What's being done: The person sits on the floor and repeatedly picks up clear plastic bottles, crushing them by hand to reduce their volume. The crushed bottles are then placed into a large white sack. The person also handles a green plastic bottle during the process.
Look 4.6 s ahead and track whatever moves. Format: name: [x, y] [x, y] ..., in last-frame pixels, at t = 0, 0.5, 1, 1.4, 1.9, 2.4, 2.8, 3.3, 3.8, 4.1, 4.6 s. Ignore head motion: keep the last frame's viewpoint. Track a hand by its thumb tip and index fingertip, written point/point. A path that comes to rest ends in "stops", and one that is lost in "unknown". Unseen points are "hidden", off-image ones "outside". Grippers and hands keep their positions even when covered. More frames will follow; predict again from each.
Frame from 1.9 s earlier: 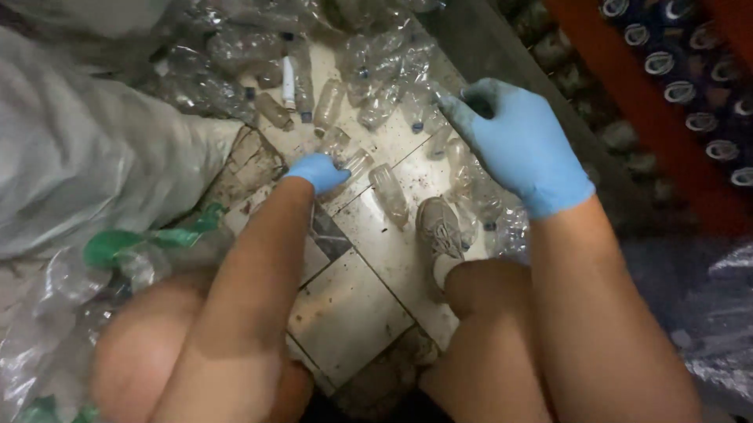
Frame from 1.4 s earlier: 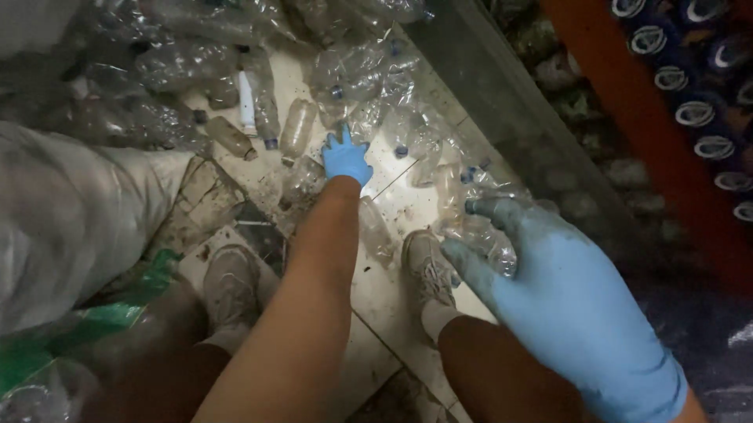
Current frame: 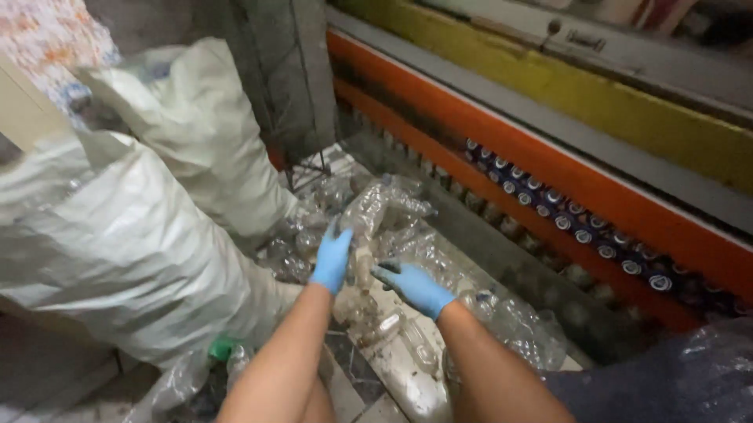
clear plastic bottle with blue cap: [364, 219] [398, 210] [415, 212] [410, 204] [403, 220] [399, 247] [389, 260] [397, 266] [397, 263] [399, 248] [398, 239]
left hand: [355, 224]/[341, 214] [384, 234]/[368, 237] [407, 237]/[406, 237] [405, 225]/[405, 231] [394, 228]/[396, 231] [390, 222]/[392, 224] [394, 228]/[391, 226] [402, 236]/[406, 226] [391, 227]/[394, 223] [396, 236]/[394, 244] [406, 240]/[403, 247]
right hand: [368, 270]/[376, 270] [394, 239]/[397, 241] [408, 241]/[409, 242] [408, 224]/[407, 231] [402, 230]/[401, 238] [390, 238]/[395, 242] [389, 240]/[388, 239] [407, 240]/[401, 234] [404, 234]/[402, 236] [414, 234]/[413, 244] [407, 234]/[409, 250]

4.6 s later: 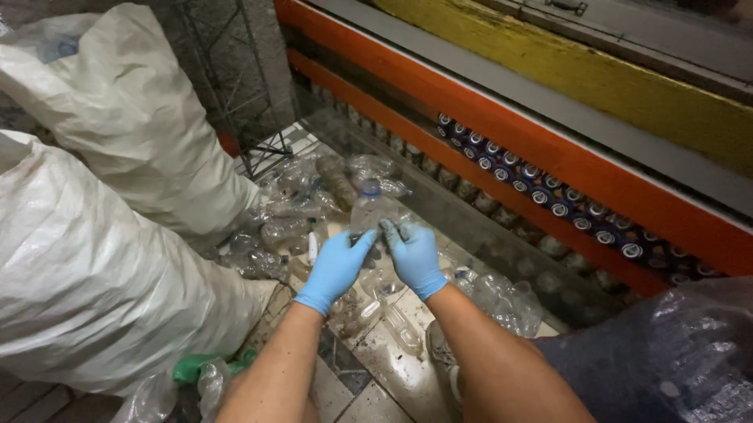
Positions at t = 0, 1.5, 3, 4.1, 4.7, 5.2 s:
clear plastic bottle with blue cap: [375, 233] [378, 190] [369, 197] [331, 215] [348, 215] [350, 220]
left hand: [386, 235]/[381, 241] [376, 225]/[378, 215] [381, 235]/[381, 224] [350, 204]/[348, 218] [359, 211]/[358, 216] [334, 203]/[329, 204]
right hand: [385, 225]/[388, 243] [389, 218]/[379, 233] [378, 231]/[381, 226] [356, 261]/[362, 275] [378, 243]/[354, 259] [350, 264]/[350, 266]

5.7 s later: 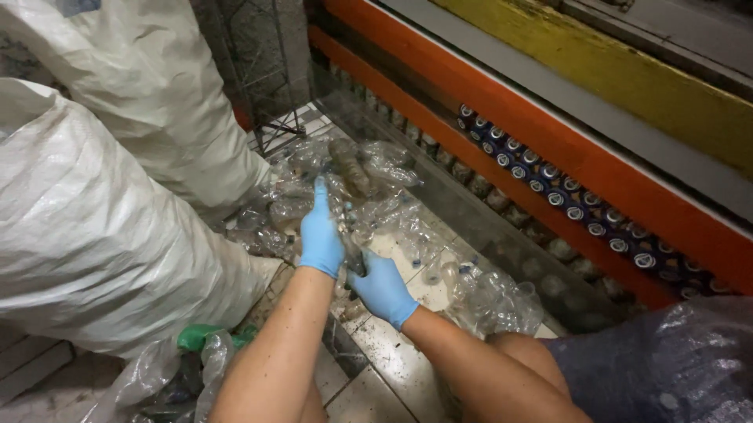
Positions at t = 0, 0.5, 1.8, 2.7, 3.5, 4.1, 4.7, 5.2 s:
clear plastic bottle with blue cap: [342, 229] [339, 223] [343, 225] [356, 213] [351, 227] [342, 221] [351, 222] [339, 224]
left hand: [319, 193]/[333, 210] [324, 185]/[308, 172] [310, 176]/[354, 201] [353, 182]/[338, 185] [351, 185]/[348, 193] [301, 162]/[340, 187] [317, 173]/[345, 202] [307, 174]/[330, 186]
right hand: [346, 272]/[350, 268] [351, 273]/[361, 270] [358, 264]/[366, 261] [359, 236]/[357, 239] [364, 237]/[358, 255] [355, 252]/[359, 255] [361, 245]/[362, 235] [354, 264]/[361, 260]

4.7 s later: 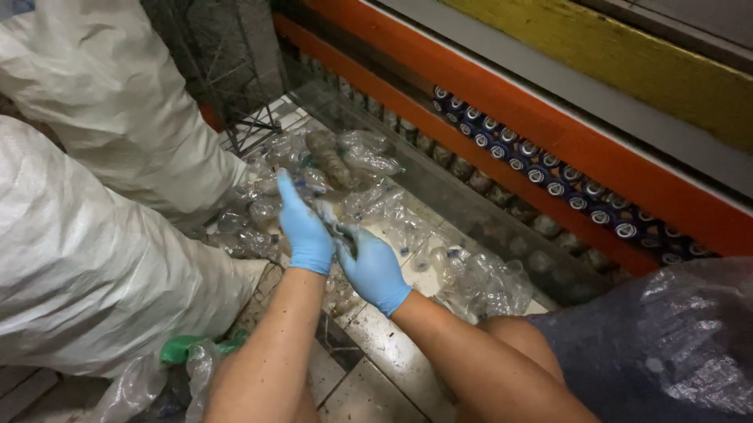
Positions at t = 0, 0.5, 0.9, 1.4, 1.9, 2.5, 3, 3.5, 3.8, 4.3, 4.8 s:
clear plastic bottle with blue cap: [326, 220] [314, 223] [346, 213] [363, 224] [376, 219] [387, 210] [394, 219] [382, 219] [376, 226] [365, 230] [375, 227]
left hand: [283, 172]/[317, 200] [273, 174]/[300, 185] [341, 192]/[341, 188] [386, 226]/[373, 204] [389, 225]/[387, 199] [387, 222]/[371, 197] [409, 240]/[394, 207] [381, 217]/[379, 206] [369, 212]/[374, 216] [362, 206]/[370, 217] [376, 213]/[378, 216]
right hand: [338, 242]/[339, 232] [334, 262]/[341, 257] [352, 229]/[344, 240] [363, 227]/[357, 240] [384, 236]/[375, 233] [386, 225]/[381, 213] [410, 191]/[390, 190] [392, 204]/[385, 213] [377, 214]/[374, 223] [364, 225]/[365, 243] [377, 223]/[376, 242]

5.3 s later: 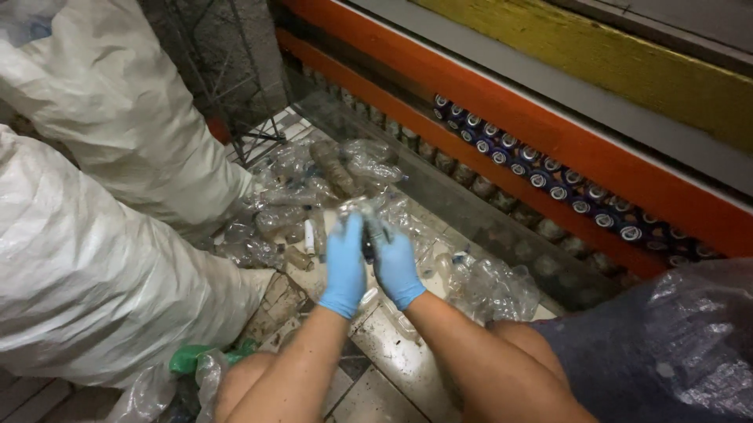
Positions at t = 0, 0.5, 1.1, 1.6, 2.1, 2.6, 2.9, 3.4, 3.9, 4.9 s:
clear plastic bottle with blue cap: [360, 223] [366, 220] [384, 208] [381, 218] [389, 211] [366, 210] [255, 301] outside [185, 418] hidden
left hand: [357, 203]/[362, 206] [361, 213]/[369, 218] [396, 210]/[376, 197] [382, 213]/[378, 203] [398, 213]/[385, 205] [372, 218]/[360, 203] [267, 308]/[250, 292] outside [223, 412]/[217, 390] [278, 258]/[269, 257]
right hand: [365, 221]/[357, 234] [367, 211]/[357, 227] [391, 208]/[384, 215] [383, 212]/[380, 217] [397, 212]/[391, 211] [391, 208]/[384, 214] [419, 212]/[413, 216] [424, 210]/[417, 221] [412, 213]/[407, 222] [408, 217]/[405, 224]

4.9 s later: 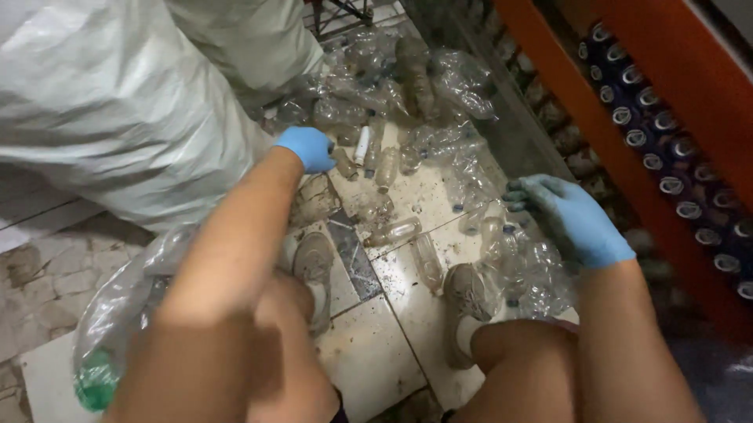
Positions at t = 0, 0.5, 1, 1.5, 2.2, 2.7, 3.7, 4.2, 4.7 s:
crumpled clear plastic bottle: [282, 125] [282, 125] [300, 137] [354, 109] [443, 210] [397, 178] [493, 141] [531, 132] [554, 123]
left hand: [335, 162]/[324, 157] [331, 159]/[324, 164] [322, 165]/[325, 166] [376, 111]/[373, 105] [433, 151]/[432, 116] [383, 104]/[377, 109] [477, 134]/[451, 142] [483, 159]/[472, 159] [494, 155]/[490, 161]
right hand: [519, 180]/[506, 185] [489, 198]/[485, 198] [482, 217]/[479, 209] [465, 193]/[460, 187] [429, 211]/[419, 210] [388, 204]/[394, 204] [454, 152]/[452, 156] [484, 152]/[480, 160] [498, 145]/[486, 157]

